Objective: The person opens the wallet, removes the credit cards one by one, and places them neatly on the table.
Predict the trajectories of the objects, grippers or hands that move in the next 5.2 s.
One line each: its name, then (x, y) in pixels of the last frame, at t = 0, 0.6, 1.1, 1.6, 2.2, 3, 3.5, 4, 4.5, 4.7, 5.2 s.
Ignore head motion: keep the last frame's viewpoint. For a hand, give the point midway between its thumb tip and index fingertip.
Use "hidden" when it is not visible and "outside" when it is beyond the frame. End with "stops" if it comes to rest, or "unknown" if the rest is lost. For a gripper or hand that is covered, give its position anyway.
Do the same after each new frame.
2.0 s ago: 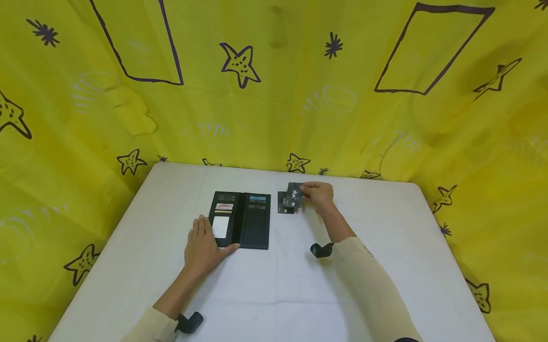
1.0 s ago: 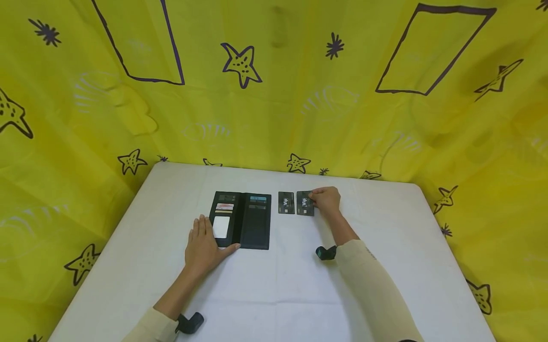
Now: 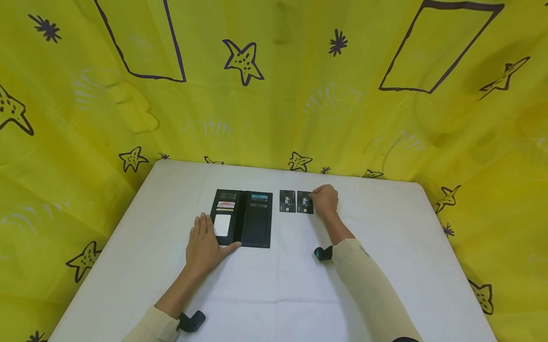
right hand: (316, 195) (314, 197) (314, 196) (314, 195) (294, 197) (292, 197) (275, 207) (270, 209) stops

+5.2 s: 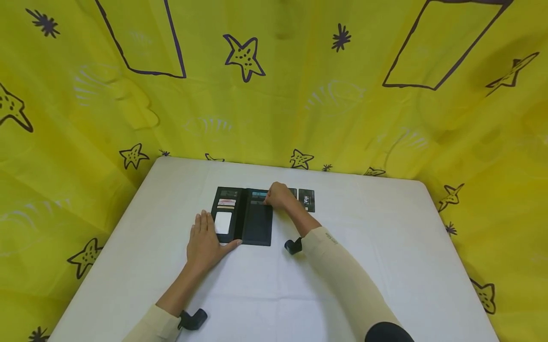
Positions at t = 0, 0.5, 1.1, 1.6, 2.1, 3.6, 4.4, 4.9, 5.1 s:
black VIP card: (259, 202) (259, 199) (259, 198) (260, 196) (261, 195) (270, 190) (290, 195) (301, 197) (306, 197)
right hand: (272, 203) (273, 198) (269, 198) (271, 193) (272, 188) (281, 178) (301, 181) (312, 184) (318, 185)

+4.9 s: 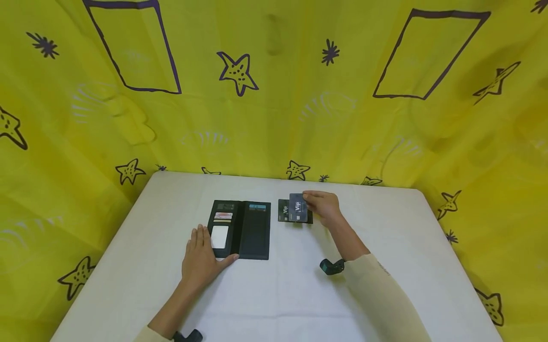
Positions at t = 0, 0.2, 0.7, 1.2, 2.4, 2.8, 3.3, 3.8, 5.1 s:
black VIP card: (298, 208) (304, 209) (313, 209) (324, 212) (324, 213) (324, 212) (323, 213) (323, 213) hidden
right hand: (309, 195) (315, 195) (325, 197) (333, 200) (334, 202) (333, 202) (334, 202) (331, 203) (305, 199)

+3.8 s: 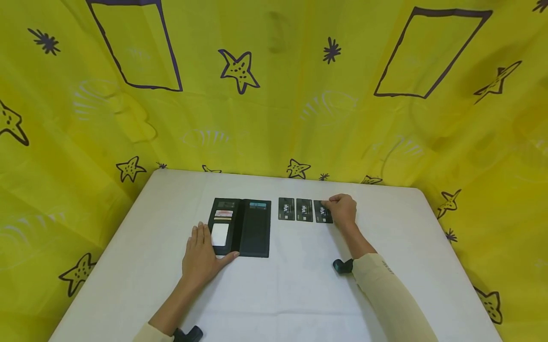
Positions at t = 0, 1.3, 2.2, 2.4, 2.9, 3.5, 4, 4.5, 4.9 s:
right hand: (331, 202) (306, 197) (272, 210) (270, 210) (269, 211) (269, 211) (270, 208) (271, 199) (270, 200)

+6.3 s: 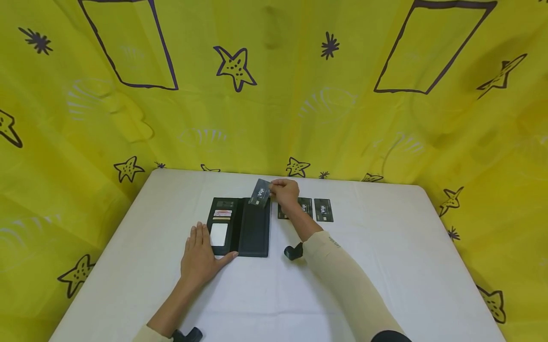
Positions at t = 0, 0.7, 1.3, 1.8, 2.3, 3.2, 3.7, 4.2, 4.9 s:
black VIP card: (260, 193) (280, 196) (296, 199) (310, 202) (323, 202) (345, 209) (347, 210) (343, 210) (342, 210)
right hand: (275, 185) (290, 184) (306, 187) (321, 189) (335, 190) (357, 198) (357, 200) (354, 198) (352, 198)

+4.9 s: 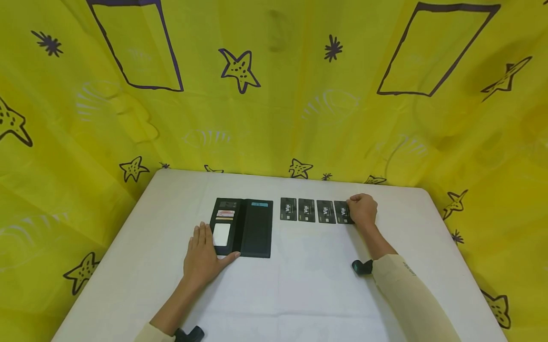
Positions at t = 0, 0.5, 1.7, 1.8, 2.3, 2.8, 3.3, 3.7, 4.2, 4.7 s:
right hand: (355, 200) (354, 199) (292, 195) (285, 196) (275, 200) (272, 205) (272, 207) (271, 207) (271, 204) (271, 197)

